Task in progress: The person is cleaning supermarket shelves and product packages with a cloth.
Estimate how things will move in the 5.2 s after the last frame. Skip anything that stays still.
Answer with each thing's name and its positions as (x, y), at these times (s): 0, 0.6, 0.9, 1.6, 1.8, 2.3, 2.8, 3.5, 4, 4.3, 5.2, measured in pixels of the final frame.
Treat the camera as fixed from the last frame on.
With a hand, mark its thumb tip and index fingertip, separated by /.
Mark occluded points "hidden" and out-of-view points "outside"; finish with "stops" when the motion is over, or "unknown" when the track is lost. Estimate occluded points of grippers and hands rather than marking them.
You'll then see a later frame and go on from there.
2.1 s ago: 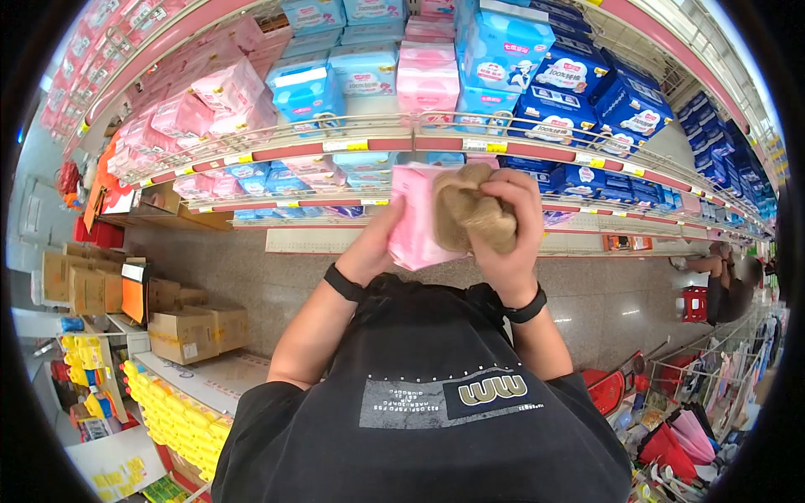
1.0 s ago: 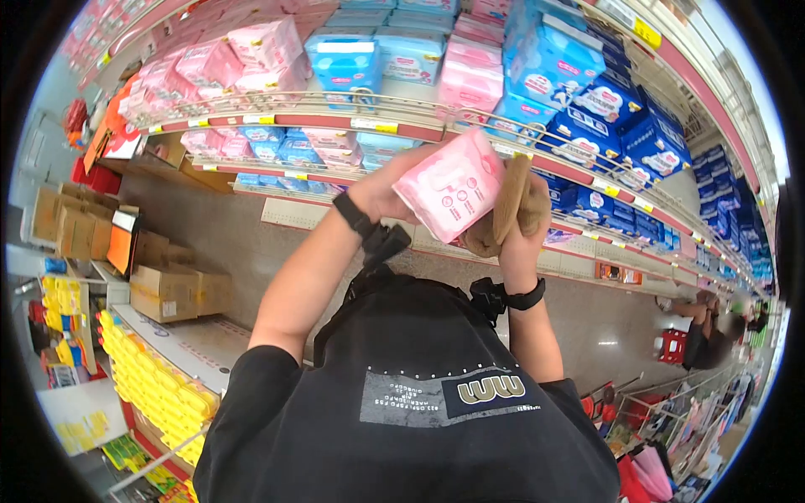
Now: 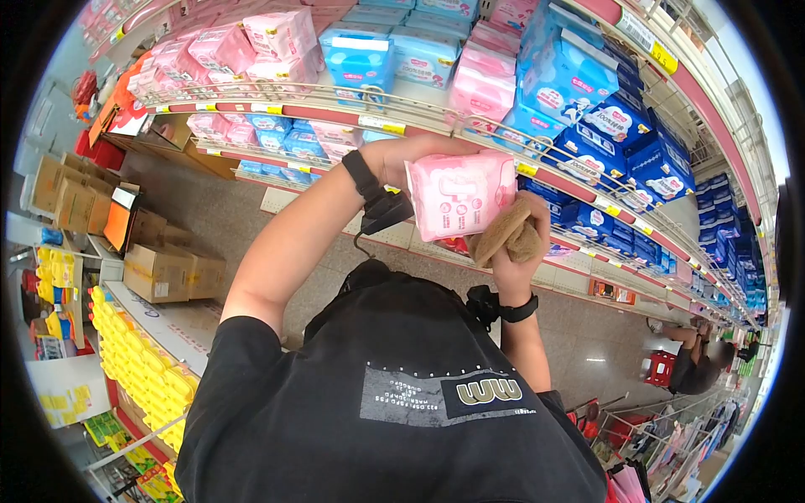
brown cleaning cloth: (507, 235) (511, 234) (523, 232) (514, 198) (478, 209) (540, 194) (472, 211) (506, 215) (509, 215) (524, 220) (460, 209)
bright pink sanitary pad pack: (460, 195) (469, 194) (473, 199) (455, 177) (466, 159) (467, 200) (454, 157) (439, 198) (495, 24) (513, 24) (502, 24)
left hand: (476, 149)/(494, 163) (482, 150)/(497, 164) (492, 155)/(504, 164) (457, 152)/(476, 150) (442, 134)/(478, 148) (468, 190)/(474, 152) (428, 170)/(425, 123) (417, 219)/(438, 150) (509, 33)/(495, 4) (522, 22)/(508, 0) (350, 80)/(361, 30)
right hand: (492, 234)/(516, 203) (495, 229)/(522, 203) (507, 226)/(530, 203) (509, 215)/(536, 178) (475, 229)/(487, 198) (530, 197)/(552, 171) (464, 220)/(483, 188) (489, 206)/(510, 187) (514, 204)/(527, 184) (522, 211)/(532, 193) (452, 208)/(463, 183)

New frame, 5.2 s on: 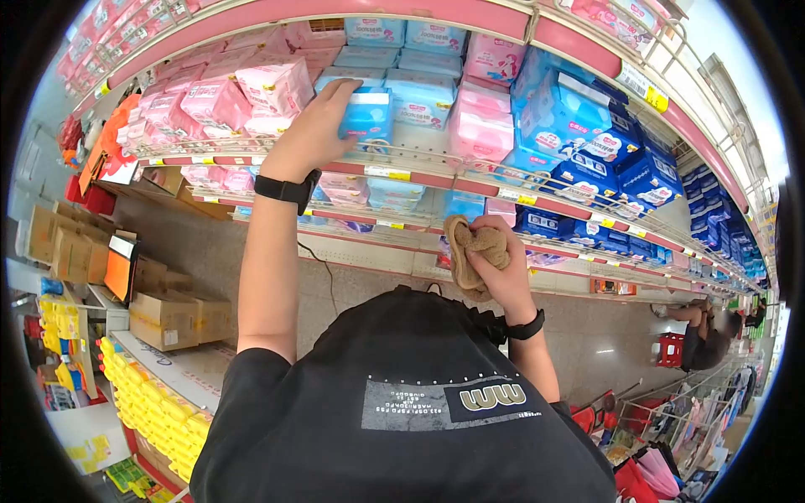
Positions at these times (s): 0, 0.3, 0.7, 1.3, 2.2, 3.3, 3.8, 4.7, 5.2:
brown cleaning cloth: (474, 254) (467, 259) (503, 251) (514, 240) (440, 229) (379, 239) (379, 232) (280, 158) (269, 160)
blue sanitary pad pack: (365, 117) (386, 97) (457, 77) (499, 80) (494, 73) stops
left hand: (355, 135)/(362, 84) (372, 119)/(378, 66) (454, 83)/(440, 24) (492, 82)/(485, 37) (405, 177)/(402, 140) (347, 246)/(353, 233) (261, 224)/(262, 215) (228, 102)/(221, 72) (248, 96)/(245, 63)
right hand: (467, 253)/(474, 229) (460, 258)/(468, 234) (497, 248)/(507, 227) (507, 238)/(517, 217) (436, 224)/(444, 200) (366, 255)/(363, 218) (365, 246)/(365, 199) (269, 170)/(282, 128) (261, 173)/(269, 129)

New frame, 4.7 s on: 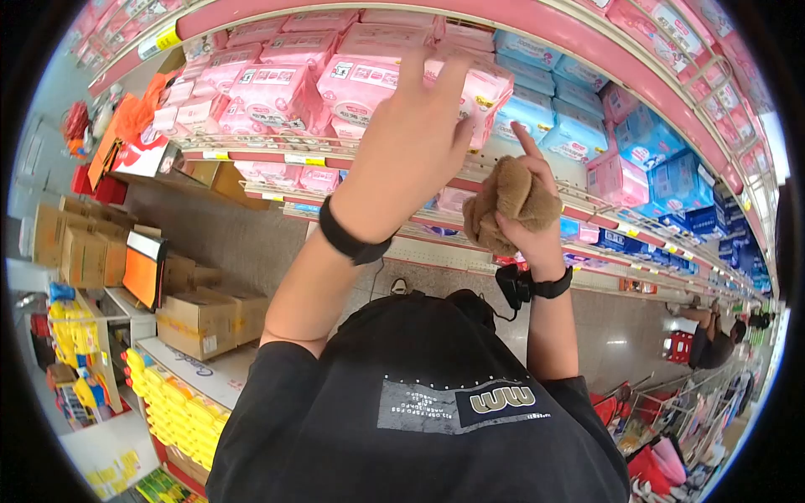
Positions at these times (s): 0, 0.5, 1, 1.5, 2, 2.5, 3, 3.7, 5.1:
brown cleaning cloth: (511, 201) (477, 193) (519, 232) (530, 273) (575, 253) (514, 267) (552, 241) (525, 272) (578, 271)
pale pink cotton pad pack: (475, 91) (486, 104) (530, 139) (489, 200) (478, 238) (470, 217) (485, 235) (494, 207) (524, 220)
left hand: (466, 116)/(465, 70) (452, 103)/(459, 59) (526, 165)/(514, 100) (486, 227)/(482, 135) (451, 237)/(485, 192) (483, 215)/(481, 181) (468, 228)/(484, 183) (496, 212)/(496, 174) (526, 261)/(523, 192)
right hand: (494, 211)/(509, 163) (460, 205)/(478, 155) (499, 239)/(526, 193) (514, 291)/(526, 236) (563, 258)/(591, 217) (496, 280)/(518, 246) (534, 238)/(559, 206) (509, 284)/(534, 257) (564, 276)/(584, 249)

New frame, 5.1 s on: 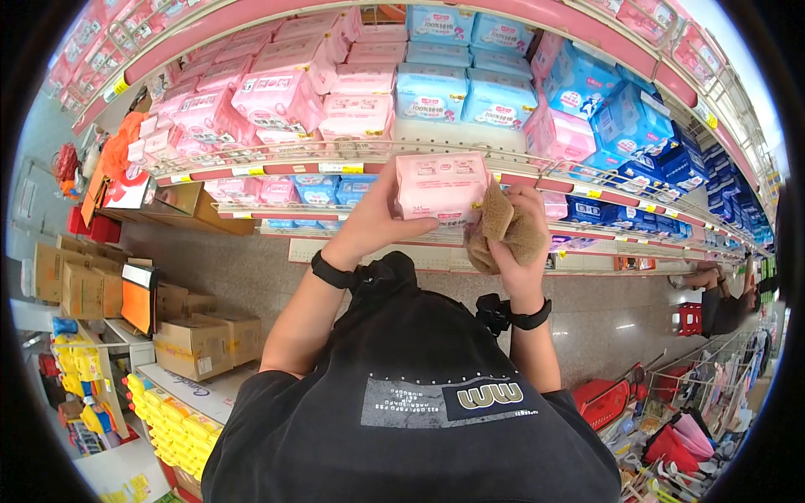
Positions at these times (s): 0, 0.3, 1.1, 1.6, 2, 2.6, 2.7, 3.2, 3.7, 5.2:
brown cleaning cloth: (503, 229) (522, 211) (496, 206) (497, 227) (484, 227) (494, 232) (495, 232) (499, 204) (437, 232) (440, 252)
pale pink cotton pad pack: (441, 189) (443, 201) (431, 203) (428, 210) (428, 196) (447, 197) (445, 204) (435, 207) (442, 184) (398, 228)
left hand: (437, 225)/(426, 158) (433, 231)/(434, 167) (425, 230)/(421, 169) (411, 196)/(397, 146) (403, 248)/(390, 152) (428, 251)/(418, 153) (430, 249)/(424, 162) (431, 234)/(424, 169) (431, 207)/(419, 159) (406, 262)/(392, 188)
right hand: (489, 237)/(504, 202) (506, 212)/(524, 181) (487, 209)/(500, 179) (483, 234)/(489, 199) (483, 212)/(485, 182) (495, 212)/(495, 188) (494, 213)/(494, 189) (486, 213)/(502, 184) (432, 253)/(433, 220) (439, 273)/(434, 242)

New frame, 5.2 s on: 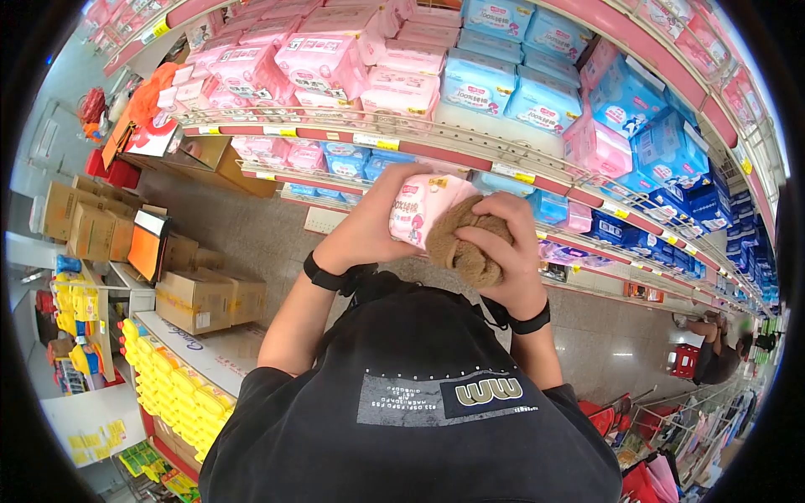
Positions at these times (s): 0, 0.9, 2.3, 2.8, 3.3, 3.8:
brown cleaning cloth: (467, 241) (484, 262) (510, 327) (510, 314) (491, 269) (424, 251)
pale pink cotton pad pack: (428, 210) (434, 210) (475, 235) (470, 232) (434, 192) (403, 185)
left hand: (429, 247)/(428, 169) (440, 240)/(429, 169) (447, 240)/(469, 202) (430, 227)/(461, 195) (436, 199)/(430, 155) (363, 238)/(376, 141)
right hand: (461, 262)/(463, 230) (472, 273)/(479, 242) (498, 336)/(503, 309) (504, 327)/(504, 297) (485, 293)/(502, 211) (419, 263)/(454, 173)

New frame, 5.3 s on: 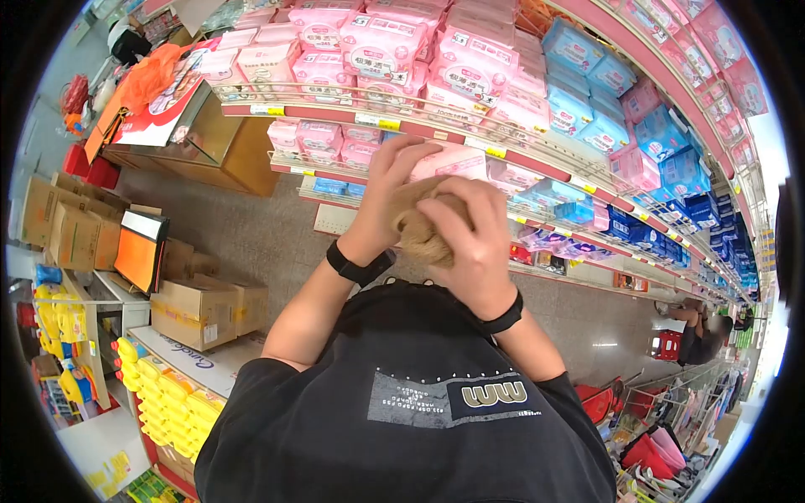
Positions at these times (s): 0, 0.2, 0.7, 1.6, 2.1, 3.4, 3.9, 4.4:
brown cleaning cloth: (425, 221) (478, 184) (450, 217) (499, 203) (519, 236) (513, 237) (500, 248) (505, 245)
pale pink cotton pad pack: (448, 171) (429, 183) (437, 174) (466, 183) (478, 166) (459, 171) (446, 173) (458, 188)
left hand: (439, 200)/(442, 154) (439, 209)/(426, 150) (441, 204)/(426, 150) (466, 208)/(463, 152) (469, 193)/(481, 139) (440, 212)/(427, 120) (446, 218)/(430, 117) (434, 220)/(426, 129)
right hand: (432, 238)/(431, 203) (471, 203)/(487, 167) (451, 234)/(453, 201) (493, 217)/(507, 189) (511, 243)/(516, 208) (512, 245)/(507, 209) (501, 253)/(492, 221) (504, 251)/(498, 219)

